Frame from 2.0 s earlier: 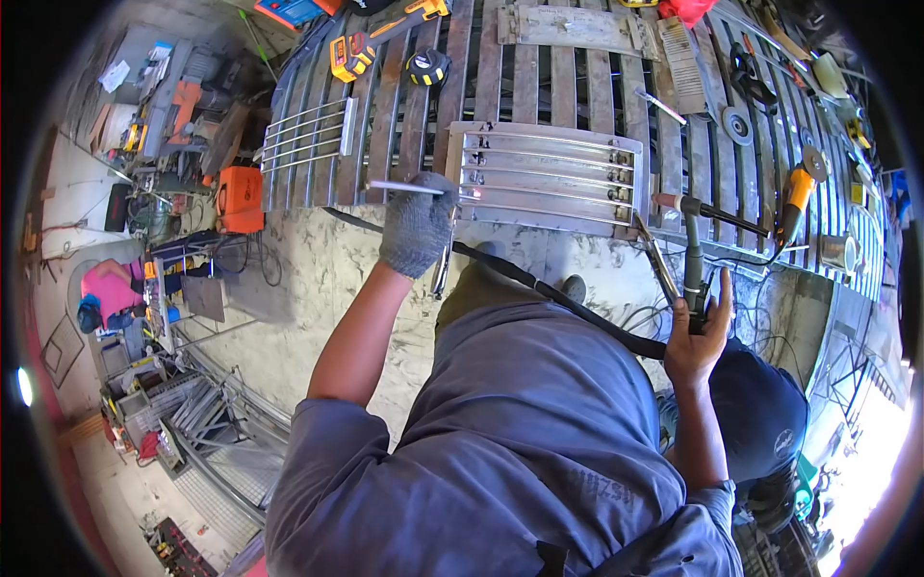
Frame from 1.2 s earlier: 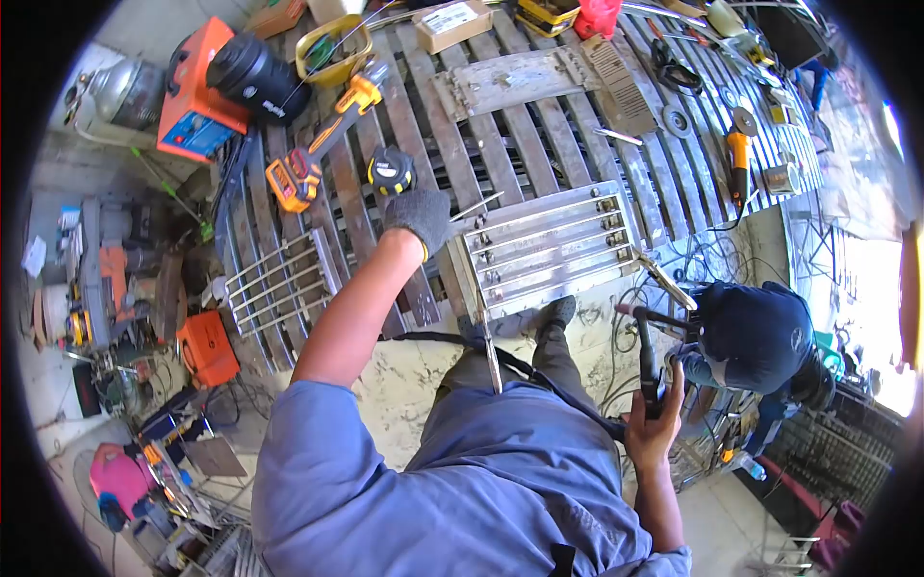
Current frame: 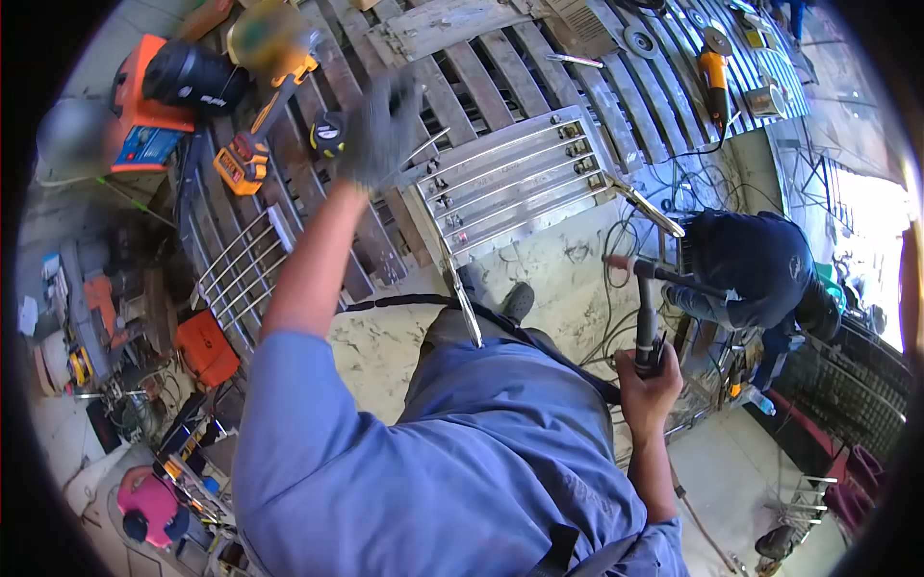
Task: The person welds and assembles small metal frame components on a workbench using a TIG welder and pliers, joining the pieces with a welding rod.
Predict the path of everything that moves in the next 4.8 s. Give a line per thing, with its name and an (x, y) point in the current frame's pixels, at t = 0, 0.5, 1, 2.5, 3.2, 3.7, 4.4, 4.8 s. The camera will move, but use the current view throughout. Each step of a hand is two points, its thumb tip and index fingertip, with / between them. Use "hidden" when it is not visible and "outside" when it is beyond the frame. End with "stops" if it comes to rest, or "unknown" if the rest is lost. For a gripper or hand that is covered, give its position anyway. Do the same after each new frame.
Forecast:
TIG welding torch: (647, 314) (612, 360) (603, 353) (442, 251) (558, 255) (553, 265) (556, 267) (547, 268)
small metal tab: hidden (541, 404) (572, 410) hidden hidden hidden hidden hidden
left hand: (417, 91)/(413, 81) (521, 401)/(541, 368) (565, 418)/(559, 400) (468, 289)/(463, 260) (476, 290)/(466, 256) stops
right hand: (621, 354)/(647, 340) (573, 423)/(593, 403) (586, 410)/(602, 391) (472, 256)/(466, 237) (560, 295)/(581, 265) (571, 304)/(575, 264) (572, 307)/(578, 267) (564, 306)/(570, 262)

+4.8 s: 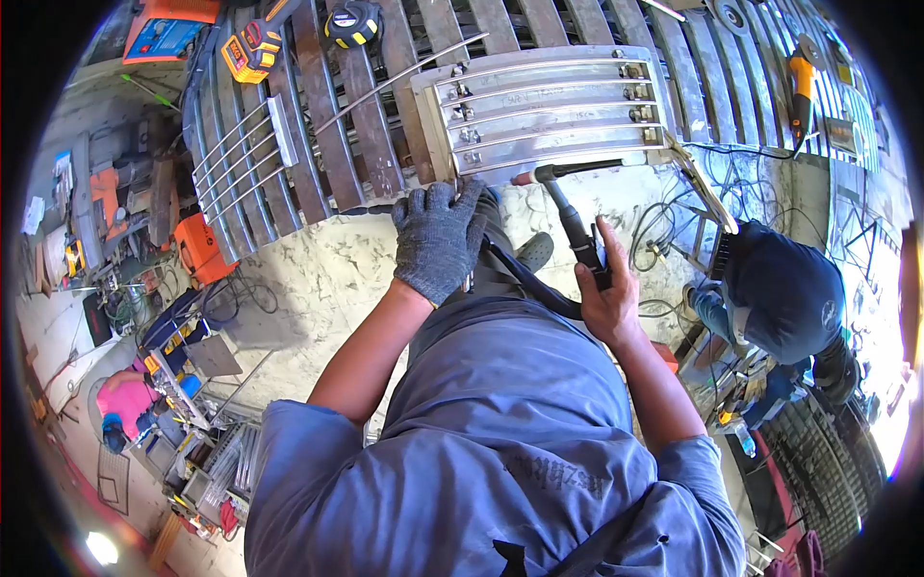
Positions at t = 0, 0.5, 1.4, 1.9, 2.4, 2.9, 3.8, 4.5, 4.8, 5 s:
TIG welding torch: (570, 218) (538, 213) (533, 219) (531, 220) (553, 219) (550, 225) (558, 223) (545, 212) stops
left hand: (479, 220)/(478, 181) (480, 226)/(476, 187) (479, 227)/(475, 188) (480, 227)/(470, 195) (479, 228)/(477, 190) (468, 184)/(463, 173) (454, 181)/(449, 174) (461, 177)/(455, 168) (467, 178)/(467, 164) (468, 177)/(468, 163)
right hand: (580, 269)/(601, 219) (549, 260)/(566, 212) (535, 263)/(559, 222) (536, 267)/(549, 225) (551, 267)/(587, 230) (551, 273)/(584, 235) (560, 270)/(589, 229) (555, 255)/(576, 209) (555, 253)/(576, 207) (559, 259)/(577, 212)

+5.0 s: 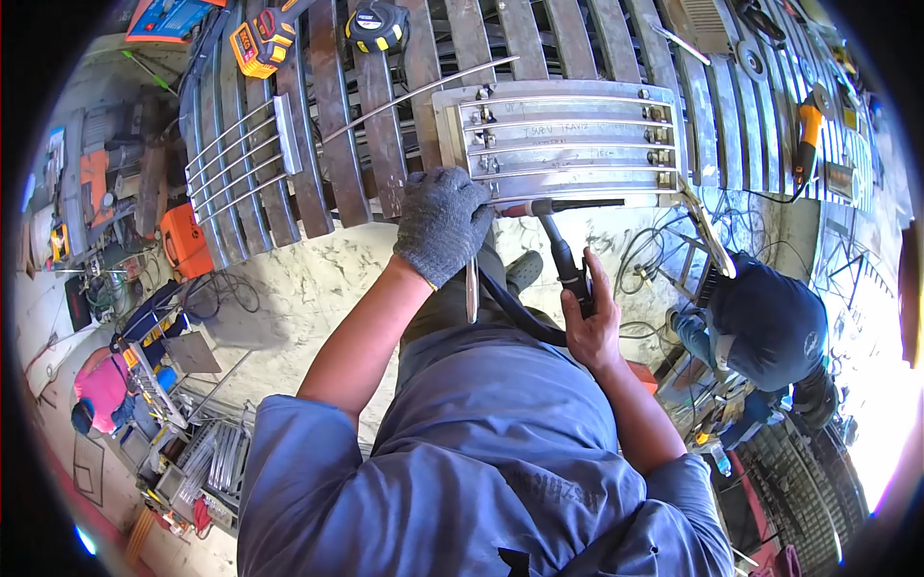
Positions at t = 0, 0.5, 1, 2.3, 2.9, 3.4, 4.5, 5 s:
TIG welding torch: (560, 250) (563, 246) (558, 246) (502, 250) (496, 252) (490, 254) (500, 249) (543, 258)
left hand: (486, 208)/(487, 193) (485, 206)/(481, 196) (430, 180)/(431, 162) (392, 217)/(339, 194) stops
right hand: (567, 296)/(588, 251) (569, 293)/(595, 247) (566, 288)/(591, 242) (541, 293)/(515, 246) unknown

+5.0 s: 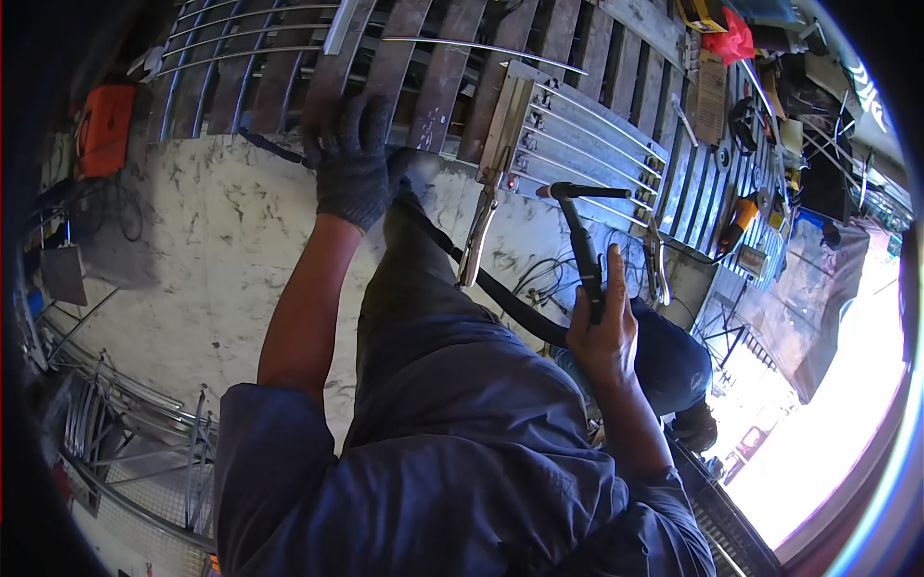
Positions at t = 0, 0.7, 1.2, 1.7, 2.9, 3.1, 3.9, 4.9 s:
TIG welding torch: (580, 238) (575, 246) (559, 239) (558, 240) (550, 241) (549, 240) (483, 300) (599, 337)
left hand: (412, 150)/(383, 96) (405, 100)/(390, 96) (402, 104)/(391, 96) (403, 105)/(393, 94) (401, 105)/(392, 94) (401, 105)/(392, 96) (403, 104)/(388, 97) (547, 168)/(549, 141)
right hand: (583, 293)/(617, 247) (565, 290)/(597, 258) (543, 280)/(574, 250) (541, 279)/(576, 251) (529, 279)/(566, 253) (528, 279)/(563, 253) (473, 326)/(505, 306) (571, 351)/(580, 355)

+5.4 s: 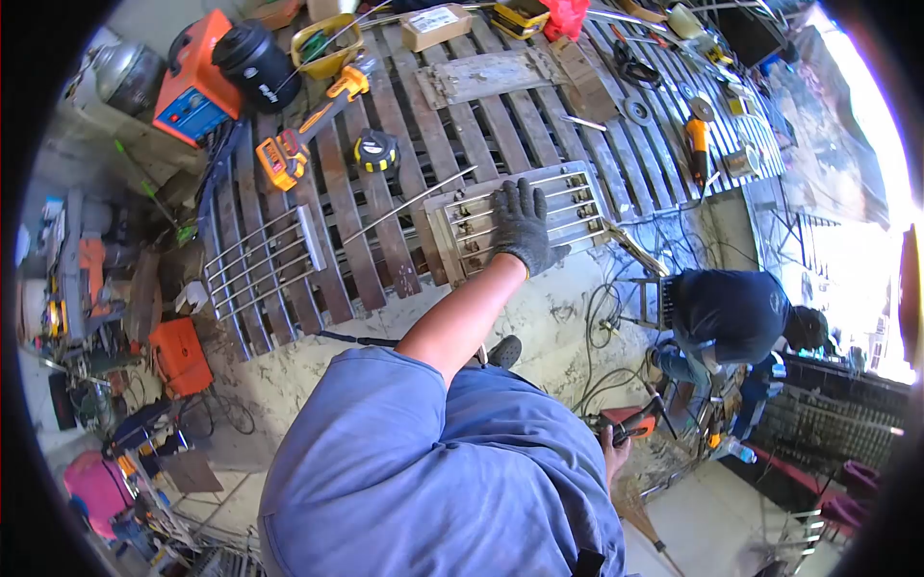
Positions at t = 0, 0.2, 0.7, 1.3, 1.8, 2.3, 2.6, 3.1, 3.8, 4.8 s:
TIG welding torch: (635, 418) (626, 439) (641, 389) (728, 310) (730, 281) (716, 285) (715, 276) (712, 267) (714, 256) (762, 228)
left hand: (567, 245)/(536, 187) (566, 245)/(538, 189) (571, 252)/(546, 204) (567, 223)/(534, 188) (566, 275)/(551, 234) (578, 249)/(551, 221) (529, 154)/(522, 155) (486, 82)/(483, 74) (548, 151)/(539, 149) (611, 344)/(603, 337)
right hand: (608, 426)/(610, 432) (596, 443)/(600, 451) (616, 401)/(622, 404) (709, 325)/(709, 323) (717, 305)/(716, 307) (705, 310)/(705, 311) (703, 298)/(703, 297) (697, 287)/(699, 289) (702, 278)/(702, 272) (751, 258)/(759, 233)

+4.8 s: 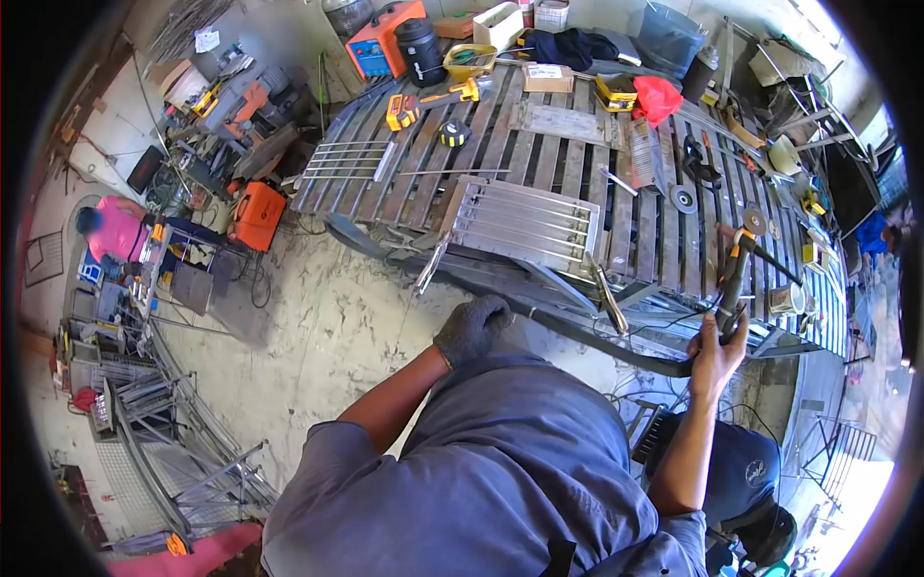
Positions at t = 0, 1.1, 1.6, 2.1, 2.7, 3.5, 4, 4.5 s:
TIG welding torch: (733, 286) (651, 307) (631, 296) (631, 292) (626, 291) (626, 286) stops
left hand: (510, 319)/(509, 312) (575, 250)/(577, 246) (576, 253)/(578, 248) (562, 249)/(565, 243) (570, 258)/(570, 248) stops
right hand: (709, 314)/(733, 298) (644, 340)/(670, 316) (627, 328)/(651, 304) (630, 325)/(651, 298) (624, 326)/(645, 299) (624, 321)/(645, 292) stops

